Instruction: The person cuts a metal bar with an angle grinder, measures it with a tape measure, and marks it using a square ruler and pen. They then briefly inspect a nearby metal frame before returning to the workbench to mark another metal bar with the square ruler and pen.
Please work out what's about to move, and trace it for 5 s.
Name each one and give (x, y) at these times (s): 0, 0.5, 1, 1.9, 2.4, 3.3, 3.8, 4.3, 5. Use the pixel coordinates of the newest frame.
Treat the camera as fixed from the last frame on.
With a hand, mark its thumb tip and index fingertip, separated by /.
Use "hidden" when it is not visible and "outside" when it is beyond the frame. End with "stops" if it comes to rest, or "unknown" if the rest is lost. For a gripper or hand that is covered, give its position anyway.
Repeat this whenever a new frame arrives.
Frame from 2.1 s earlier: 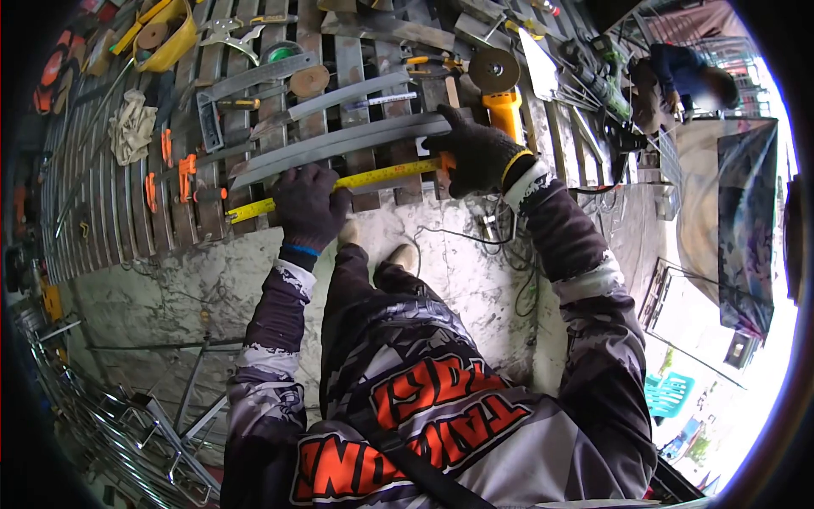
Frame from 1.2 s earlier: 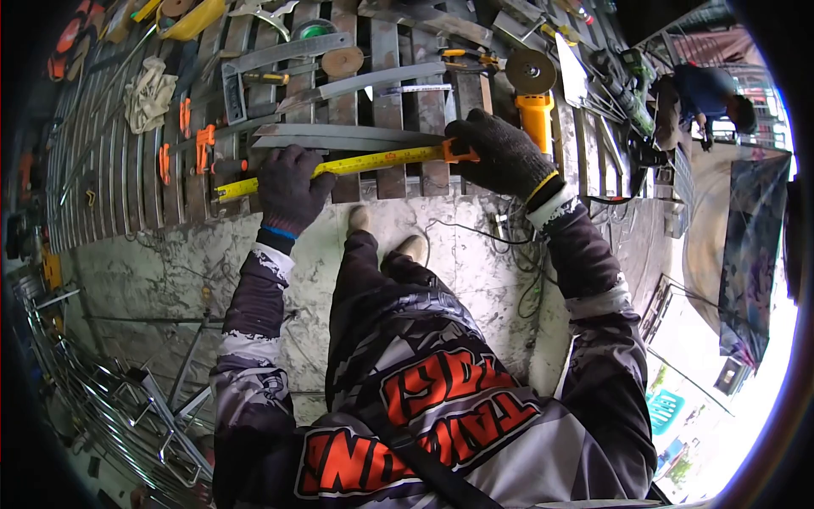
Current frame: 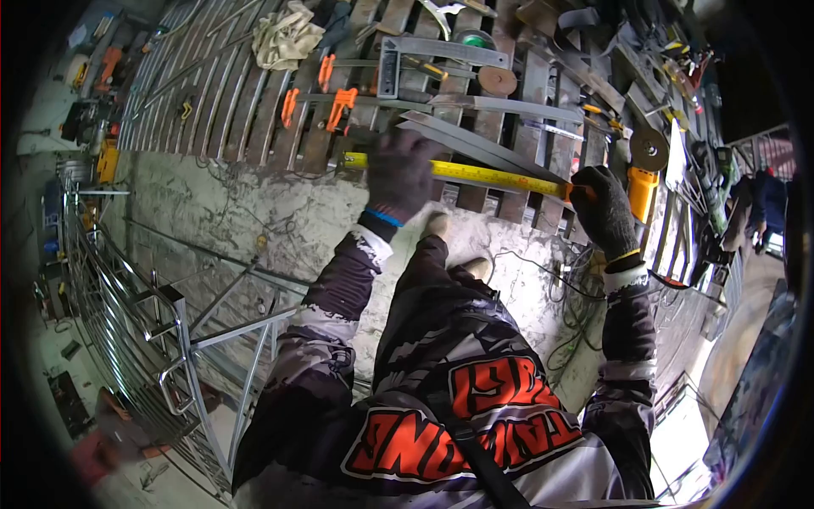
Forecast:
orange tape measure with yellow blade: (572, 192) (587, 196) (583, 199) (587, 197) (586, 198) (588, 197) (588, 198) (571, 194) (603, 195)
short grey metal bar: hidden hidden (468, 182) (481, 185) (506, 191) (508, 192) (510, 191) hidden hidden
left hand: (427, 166)/(434, 148) (339, 157)/(345, 144) (338, 155)/(346, 146) (439, 167)/(441, 159) (499, 177)/(499, 172) (504, 180)/(504, 175) (507, 179)/(503, 174) stops
right hand: (574, 189)/(575, 182) (512, 229)/(520, 206) (505, 227)/(517, 198) (506, 220)/(518, 196) (508, 223)/(518, 194) (505, 225)/(516, 198) (502, 230)/(516, 198) (555, 129)/(554, 126) (534, 173)/(535, 165)

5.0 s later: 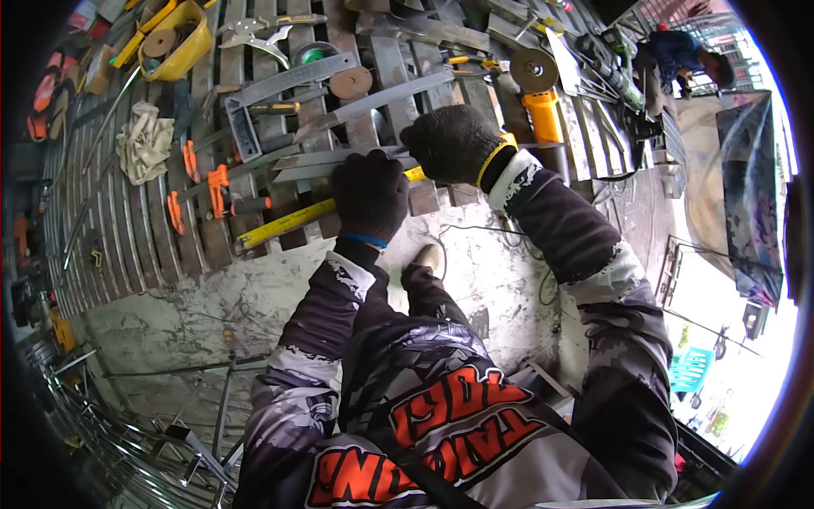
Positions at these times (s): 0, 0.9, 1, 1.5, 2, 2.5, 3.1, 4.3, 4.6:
orange tape measure with yellow blade: (506, 140) (503, 140) (421, 171) (489, 150) (488, 151) (478, 150) (489, 151) stops
white marker pen: hidden hidden hidden (494, 217) (451, 222) (466, 221) (449, 225) stops
right hand: (426, 156)/(423, 147) (412, 158)/(406, 154) (423, 140)/(407, 126) (484, 211)/(460, 199) (426, 205)/(432, 190) (435, 203)/(442, 185) (414, 210)/(426, 191) stops

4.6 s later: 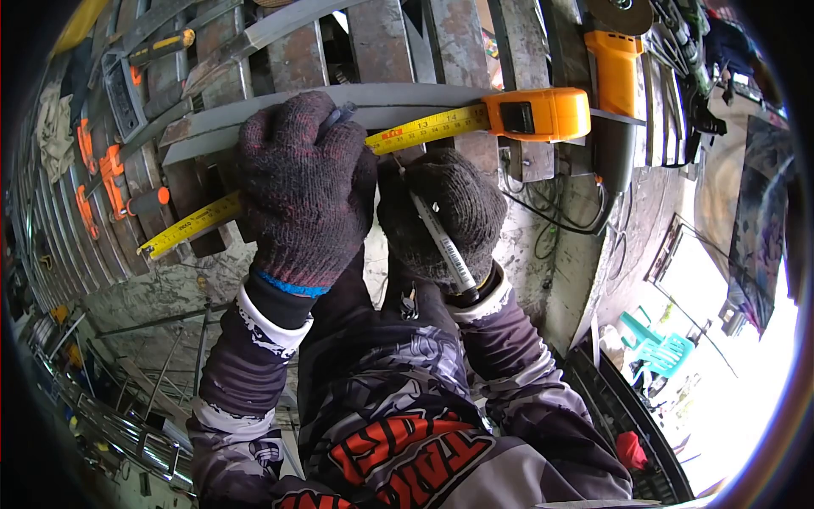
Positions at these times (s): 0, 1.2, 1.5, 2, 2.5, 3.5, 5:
orange tape measure with yellow blade: (535, 115) (529, 186) (538, 191) (409, 106) (409, 6) (547, 53) outside
white marker pen: (440, 234) hidden hidden hidden hidden hidden outside
left hand: (351, 158)/(350, 130) (119, 328)/(102, 333) (99, 366)/(83, 369) (116, 338)/(104, 348) (204, 300)/(193, 291) (353, 298)/(316, 251) (153, 271)/(150, 264)
right hand: (379, 209)/(397, 176) (517, 89)/(537, 50) (538, 43)/(542, 6) outside outside outside outside

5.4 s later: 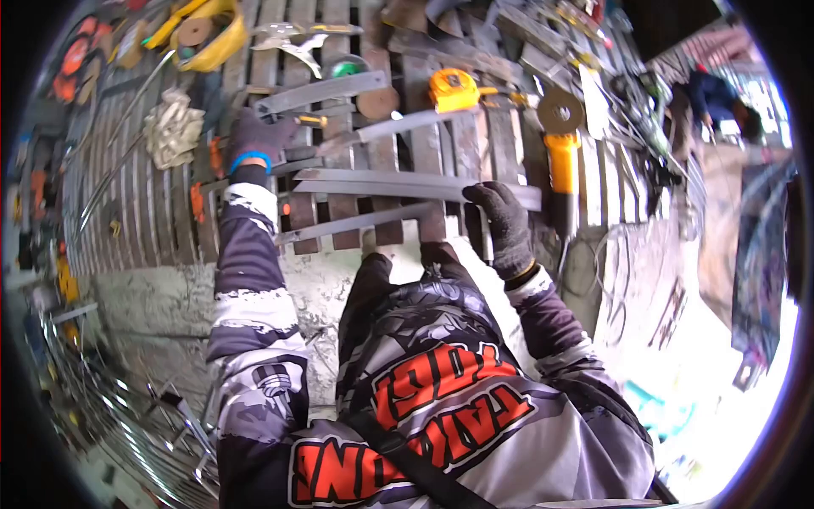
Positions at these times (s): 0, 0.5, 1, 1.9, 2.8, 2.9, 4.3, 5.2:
white marker pen: (485, 232) (477, 269) (422, 242) (444, 254) (443, 262) (441, 263) (447, 263) (456, 255)
metal square ruler: (312, 93) (271, 80) (374, 269) (410, 258) (419, 257) (420, 257) (431, 258) (426, 263)
short grey metal bar: (356, 223) (356, 223) (382, 220) (416, 225) (421, 225) (421, 225) (428, 223) (429, 222)
left hand: (287, 120)/(255, 121) (227, 110)/(215, 102) (340, 239)/(344, 204) (374, 221)/(391, 190) (381, 235)/(405, 214) (385, 232)/(409, 214) (397, 238)/(426, 217) (393, 235)/(421, 215)
right hand: (469, 214)/(469, 188) (474, 240)/(474, 225) (420, 228)/(409, 201) (429, 247)/(436, 216) (436, 234)/(442, 225) (431, 235)/(441, 227) (437, 241)/(443, 227) (439, 246)/(448, 238)

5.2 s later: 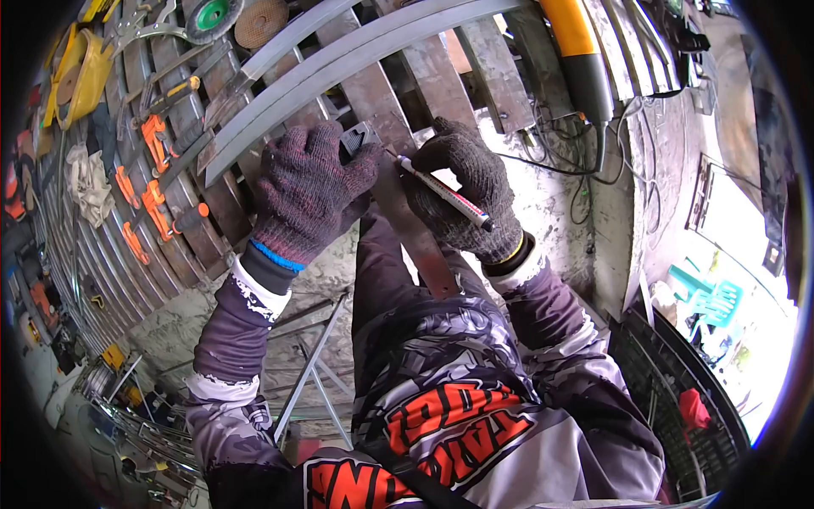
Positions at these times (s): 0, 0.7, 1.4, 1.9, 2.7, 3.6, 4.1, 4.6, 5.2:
white marker pen: (443, 191) (439, 183) (447, 180) (439, 181) (446, 210) (427, 176) (429, 173) (461, 225) (439, 168)
metal square ruler: (402, 214) (402, 213) (402, 214) (402, 214) (402, 212) (401, 225) (399, 231) (393, 221) (363, 206)
short grey metal bar: (394, 148) (393, 144) (393, 146) (391, 146) (397, 146) (353, 137) (352, 138) (340, 184) (336, 145)
left hand: (346, 186)/(373, 143) (349, 185)/(371, 145) (349, 186)/(370, 144) (351, 186)/(371, 145) (354, 189)/(374, 140) (349, 187)/(365, 145) (345, 192)/(359, 135) (355, 192)/(348, 119) (326, 198)/(301, 169)
right hand: (412, 184)/(421, 167) (411, 181)/(418, 164) (411, 176)/(419, 159) (406, 174)/(414, 157) (414, 203)/(424, 185) (400, 164)/(389, 133) (398, 163)/(394, 139) (430, 210)/(437, 179) (410, 157)/(405, 128)

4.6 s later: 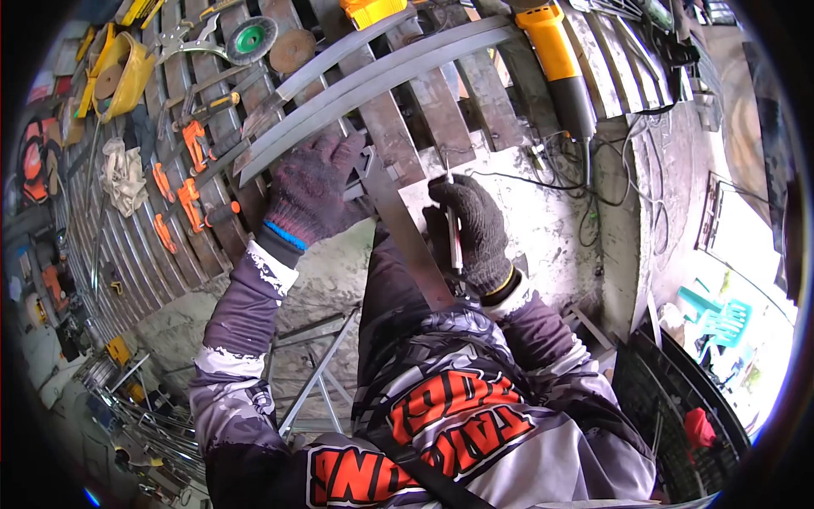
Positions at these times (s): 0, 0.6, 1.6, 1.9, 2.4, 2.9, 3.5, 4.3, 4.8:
white marker pen: (453, 227) (435, 178) (444, 189) (452, 252) (442, 264) (446, 268) (453, 189) (464, 179) (449, 175)
metal square ruler: (398, 225) (373, 210) (387, 216) (387, 200) (400, 202) (406, 205) (416, 226) stops
short grey metal bar: (355, 190) (353, 157) (407, 182) (435, 175) (435, 175) (435, 175) (421, 173) (437, 172) (431, 168)
left hand: (368, 199)/(363, 137) (342, 202)/(323, 177) (346, 210)/(337, 178) (356, 199)/(351, 179) (364, 171)/(358, 153) (372, 197)/(390, 163) (380, 193)/(393, 164) (380, 185)/(398, 158) (381, 185)/(400, 160)
right hand: (428, 214)/(433, 187) (412, 169)/(408, 145) (432, 189)/(429, 160) (422, 250)/(441, 219) (426, 256)/(431, 235) (431, 269)/(433, 241) (434, 175)/(429, 154) (437, 168)/(442, 135) (435, 160)/(436, 131)

